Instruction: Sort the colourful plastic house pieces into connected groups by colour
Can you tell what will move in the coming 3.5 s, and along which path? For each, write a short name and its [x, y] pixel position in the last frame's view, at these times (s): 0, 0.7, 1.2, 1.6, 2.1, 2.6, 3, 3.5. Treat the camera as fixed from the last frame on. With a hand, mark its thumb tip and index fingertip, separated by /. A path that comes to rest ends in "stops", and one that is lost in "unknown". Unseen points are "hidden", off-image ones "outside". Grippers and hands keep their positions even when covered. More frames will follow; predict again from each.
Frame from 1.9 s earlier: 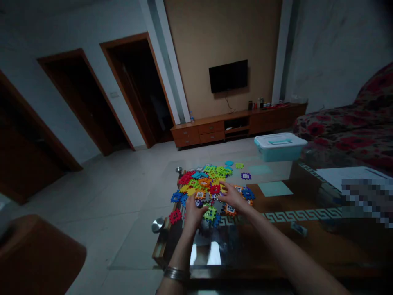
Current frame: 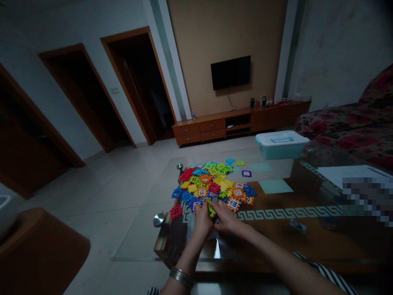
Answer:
lime green house piece: [211, 210] [212, 209] [213, 209] [212, 209] [196, 180] [191, 182] stops
red house piece: hidden [211, 215] [212, 212] [212, 210] [226, 210] [230, 206] hidden hidden
left hand: [208, 219]/[208, 204] [211, 222]/[211, 204] [208, 218]/[211, 204] [212, 214]/[211, 200] [200, 186]/[189, 175] [235, 227]/[226, 200] [240, 217]/[231, 197] [237, 212]/[230, 196]
right hand: [215, 227]/[209, 205] [217, 225]/[208, 203] [219, 223]/[209, 204] [216, 221]/[208, 200] [207, 182]/[202, 173] unknown

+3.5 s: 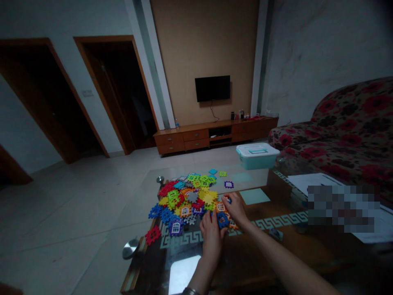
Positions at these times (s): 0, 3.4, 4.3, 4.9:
orange piece with white window: [232, 223] hidden hidden [219, 213]
left hand: [221, 229]/[215, 212] [170, 212]/[167, 205] [196, 230]/[202, 219] [189, 233]/[196, 218]

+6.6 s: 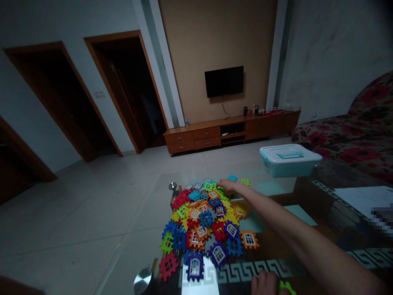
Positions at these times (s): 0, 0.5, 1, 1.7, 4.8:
lime green house piece: hidden hidden hidden [289, 267] [280, 281]

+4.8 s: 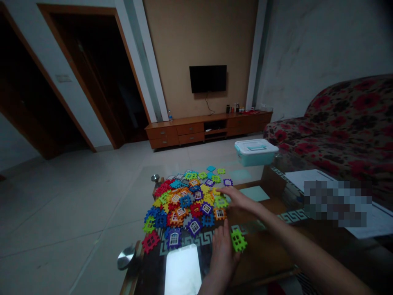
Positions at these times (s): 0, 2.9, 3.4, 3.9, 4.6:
lime green house piece: [238, 240] hidden [236, 241] [241, 224] [258, 210]
lime green house piece: [238, 238] hidden [236, 237] [240, 222] [257, 209]
lime green house piece: [221, 202] hidden [236, 234] [241, 220] [257, 208]

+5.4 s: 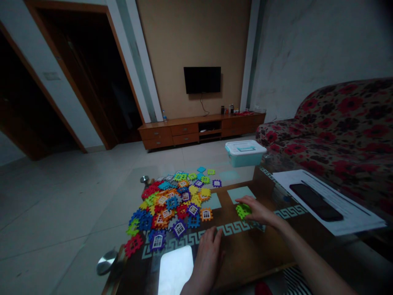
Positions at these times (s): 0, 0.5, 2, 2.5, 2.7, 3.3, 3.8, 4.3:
lime green house piece: [243, 211] [242, 214] [247, 188] stops
lime green house piece: [243, 211] [242, 213] [247, 188] stops
lime green house piece: [243, 209] [242, 211] [247, 187] stops
lime green house piece: [206, 179] [206, 179] hidden hidden hidden [223, 232] [224, 239] [222, 242]
lime green house piece: [211, 171] [211, 171] [211, 171] [209, 172] [210, 172] [212, 172] [223, 234] [222, 240]

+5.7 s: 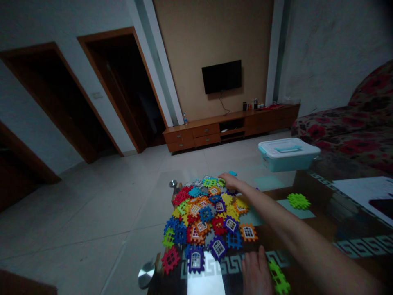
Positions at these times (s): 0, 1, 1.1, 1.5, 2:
lime green house piece: [279, 279] [270, 280] [271, 281] [293, 244] [308, 215]
lime green house piece: [278, 275] [274, 284] [274, 285] [297, 245] [311, 216]
left hand: outside/[260, 249] outside/[254, 253] outside/[254, 253] outside/[257, 258] outside/[257, 260]

